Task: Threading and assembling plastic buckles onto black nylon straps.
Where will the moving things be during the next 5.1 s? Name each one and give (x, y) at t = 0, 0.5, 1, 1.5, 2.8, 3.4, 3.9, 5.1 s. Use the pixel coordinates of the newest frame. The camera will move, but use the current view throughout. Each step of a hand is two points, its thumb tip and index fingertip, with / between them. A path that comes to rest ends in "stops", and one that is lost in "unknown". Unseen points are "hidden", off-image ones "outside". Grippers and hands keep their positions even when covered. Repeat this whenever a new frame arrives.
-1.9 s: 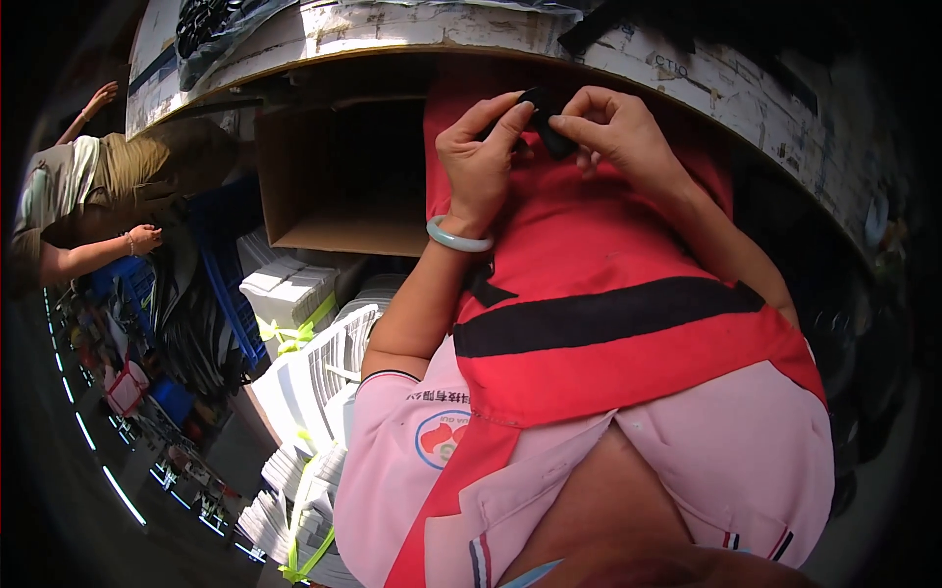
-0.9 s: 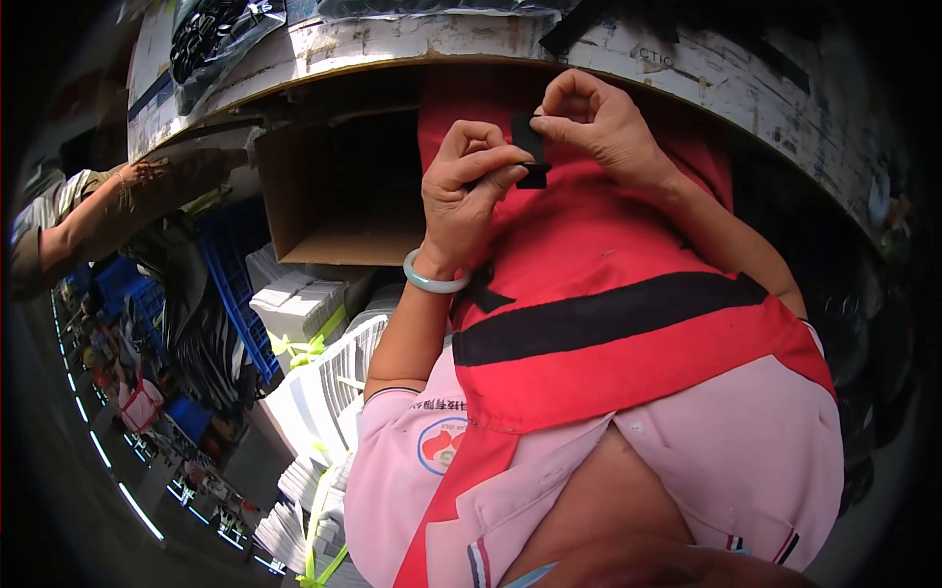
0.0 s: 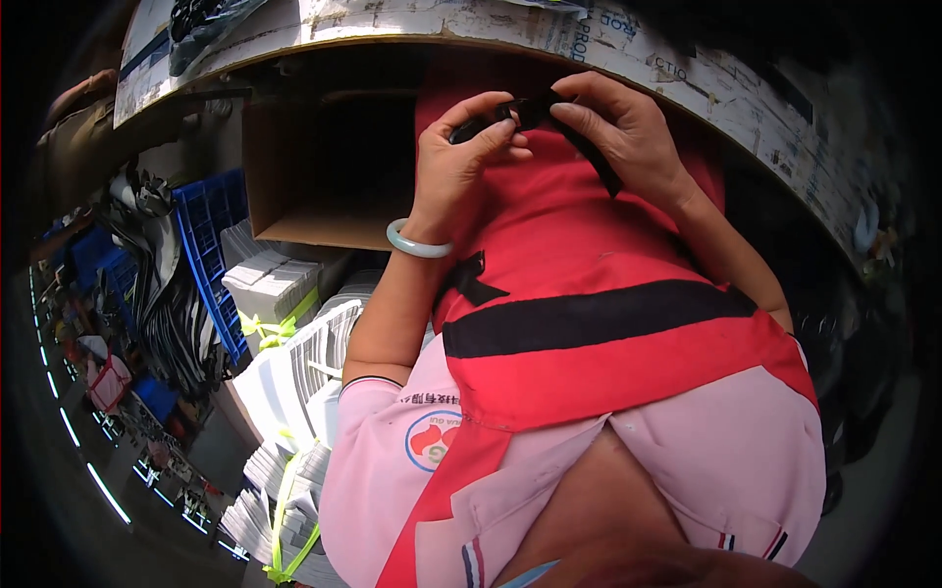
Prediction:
black nylon strap: (580, 138) (581, 140) (593, 153) (582, 150) (538, 116) (547, 111) (549, 135) (515, 108)
black plastic buckle: (524, 112) (529, 98) (532, 112) (534, 96) (528, 105) (548, 138) (557, 171) hidden
left hand: (509, 121)/(511, 103) (521, 110)/(526, 108) (533, 126)/(528, 113) (534, 120)/(515, 61) (524, 120)/(526, 99) (528, 144)/(539, 130) (533, 172)/(551, 162) (517, 124)/(510, 119)
right hand: (561, 114)/(554, 101) (556, 98)/(549, 94) (559, 110)/(559, 123) (555, 95)/(548, 100) (550, 132)/(551, 103) (556, 114)/(554, 113) (557, 123)/(557, 116) (524, 105)/(521, 101)

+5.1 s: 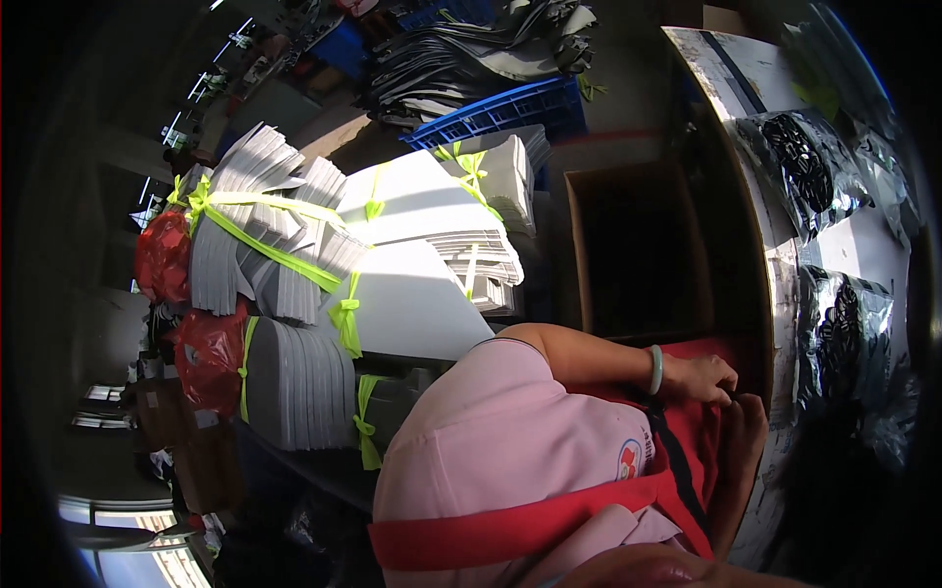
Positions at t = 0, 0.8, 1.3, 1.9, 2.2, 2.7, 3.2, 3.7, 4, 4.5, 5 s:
black nylon strap: hidden hidden hidden hidden hidden hidden hidden (734, 476) (735, 471) (724, 461) (734, 444)
black plastic buckle: hidden hidden (731, 408) (734, 427) (732, 413) (740, 426) (744, 435) (758, 430) (759, 431) (745, 428) (749, 428)
left hand: (725, 404)/(724, 397) (730, 411)/(717, 421) (734, 398)/(729, 413) (736, 422)/(724, 427) (737, 403)/(730, 418) (738, 420)/(729, 427) (742, 432)/(736, 438) (751, 432)/(752, 432) (744, 430)/(754, 427) (746, 419)/(740, 429) (744, 427)/(752, 423)
right hand: (737, 405)/(737, 402) (795, 472)/(808, 470) (793, 491)/(805, 487) (773, 498)/(790, 487) (781, 502)/(796, 496) (782, 479)/(791, 474) (787, 484)/(797, 476) (756, 453)/(743, 454) (766, 446)/(759, 437) (750, 437)/(748, 431) (745, 441)/(748, 438)

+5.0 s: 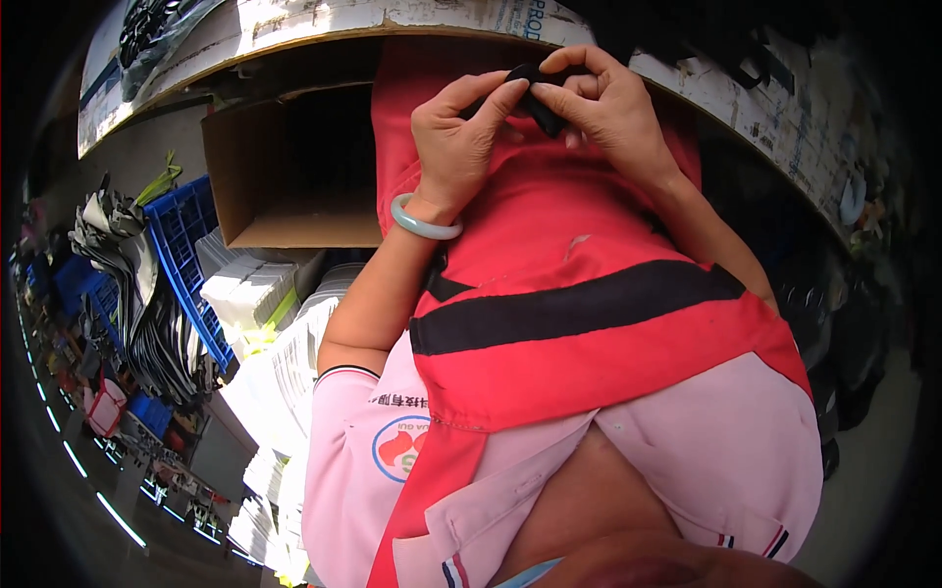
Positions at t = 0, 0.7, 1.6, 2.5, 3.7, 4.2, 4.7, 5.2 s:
black nylon strap: (543, 112) (524, 102) hidden hidden hidden hidden hidden hidden
black plastic buckle: (524, 78) (532, 126) hidden hidden hidden hidden hidden hidden
black nylon strap: hidden hidden hidden (568, 140) (529, 80) (525, 81) (501, 101) (496, 106)
black plastic buckle: hidden hidden (447, 126) (472, 79) (513, 68) (502, 58) (485, 68) (474, 65)
left hand: (516, 91)/(515, 71) (514, 133)/(524, 118) (452, 149)/(455, 100) (488, 96)/(516, 89) (504, 86)/(519, 83) (479, 65)/(490, 62) (473, 82)/(473, 65) (469, 91)/(463, 64)
right hand: (544, 92)/(545, 76) (542, 90)/(539, 83) outside (525, 87)/(514, 103) (522, 64)/(511, 69) (544, 66)/(532, 64) (504, 87)/(512, 99) (501, 92)/(509, 101)

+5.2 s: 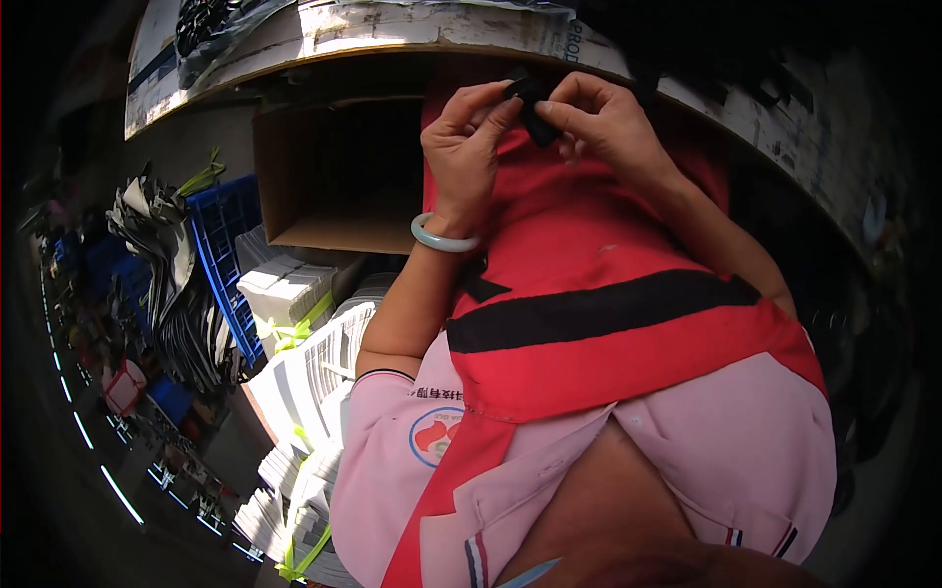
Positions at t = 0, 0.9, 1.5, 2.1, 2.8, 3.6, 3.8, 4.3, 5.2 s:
black nylon strap: (539, 122) (506, 123) hidden hidden hidden hidden hidden hidden hidden
black plastic buckle: (520, 84) (503, 156) hidden hidden hidden hidden hidden hidden hidden
black nylon strap: hidden hidden hidden hidden hidden hidden hidden (653, 63) (621, 151)
black plastic buckle: hidden hidden hidden hidden hidden (553, 81) (541, 84) (562, 81) (571, 91)
handful of black plastic buckles: hidden hidden outside outside (541, 120) (538, 133) (532, 134) (521, 109) (518, 129)
left hand: (515, 107)/(509, 83) (486, 167)/(498, 151) outside outside (538, 80)/(559, 102) (554, 98)/(561, 88) (545, 95)/(552, 89) (561, 93)/(559, 94) (561, 112)/(565, 92)
right hand: (544, 109)/(550, 118) (526, 101)/(532, 85) (532, 159)/(527, 152) (532, 150)/(526, 144) (567, 81)/(567, 80) (577, 89)/(568, 90) (586, 104)/(581, 101) (651, 41)/(652, 30) (593, 90)/(571, 91)

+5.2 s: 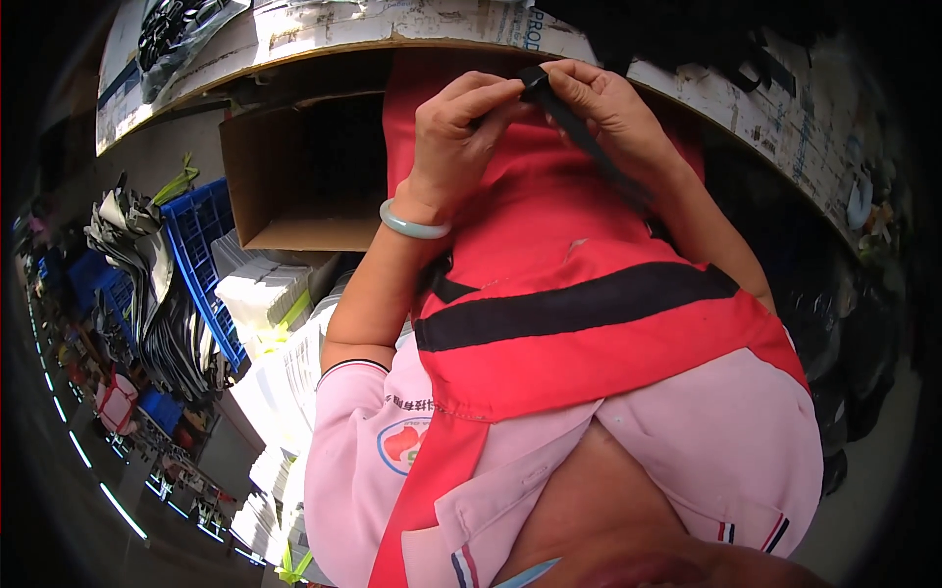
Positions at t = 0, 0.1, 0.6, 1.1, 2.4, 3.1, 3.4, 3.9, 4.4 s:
black nylon strap: (586, 141) (588, 140) (579, 150) (549, 111) (519, 117) (533, 135) (527, 133) (521, 147) (525, 155)
black plastic buckle: (531, 81) (528, 81) (525, 104) (526, 88) (527, 139) (549, 182) (524, 167) (524, 195) (525, 199)
handful of black plastic buckles: (475, 123) (487, 134) (498, 143) (487, 117) (469, 164) (488, 174) (477, 191) (487, 175) (491, 178)
left hand: (521, 103)/(524, 82) (505, 91)/(512, 80) (513, 97)/(530, 104) (522, 93)/(524, 87) (506, 145)/(519, 132) (512, 182)/(539, 178) (509, 179)/(519, 161) (525, 168)/(528, 151) (530, 183)/(532, 162)
right hand: (554, 78)/(532, 81) (556, 74)/(532, 74) (542, 107)/(532, 98) (562, 103)/(557, 92) (543, 109)/(536, 112) (542, 129)/(538, 144) (528, 140)/(533, 144) (531, 128)/(534, 126) (533, 137)/(534, 133)

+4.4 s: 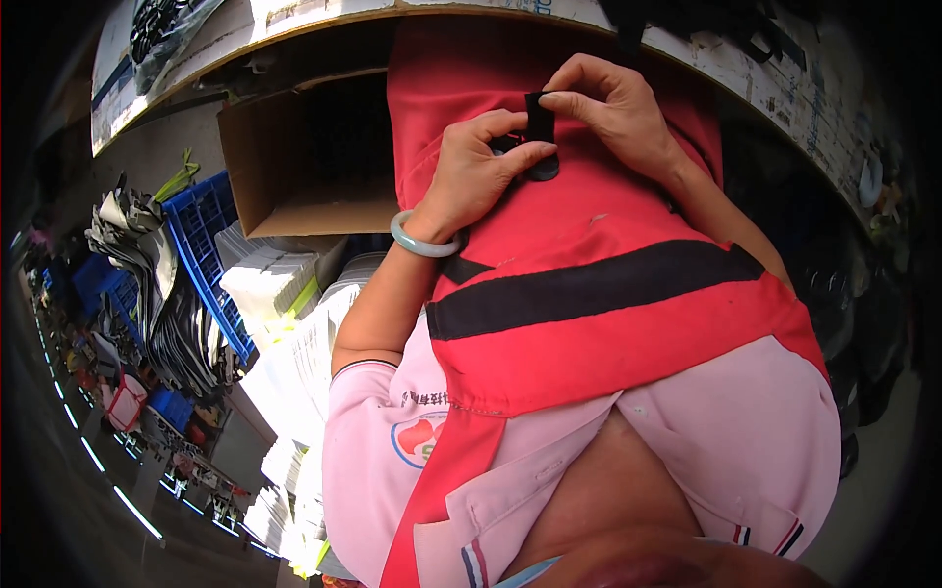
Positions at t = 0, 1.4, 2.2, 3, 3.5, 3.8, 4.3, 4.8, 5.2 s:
black nylon strap: hidden hidden hidden hidden (614, 110) (609, 111) (605, 113) (588, 114) (563, 80)
black plastic buckle: hidden (519, 105) (525, 71) (557, 57) (548, 41) (544, 46) (543, 70) (546, 71) (535, 57)
handful of black plastic buckles: (505, 146) (499, 130) (505, 123) (528, 108) (507, 73) (502, 81) (512, 118) (522, 117) (511, 108)
left hand: (546, 150)/(547, 128) (538, 124)/(537, 76) (506, 75)/(523, 86) (555, 65)/(565, 81) (546, 59)/(542, 42) (543, 73)/(541, 54) (519, 65)/(541, 84) (531, 75)/(548, 81) (528, 64)/(532, 59)
right hand: (548, 101)/(549, 97) (538, 102)/(534, 107) outside unknown

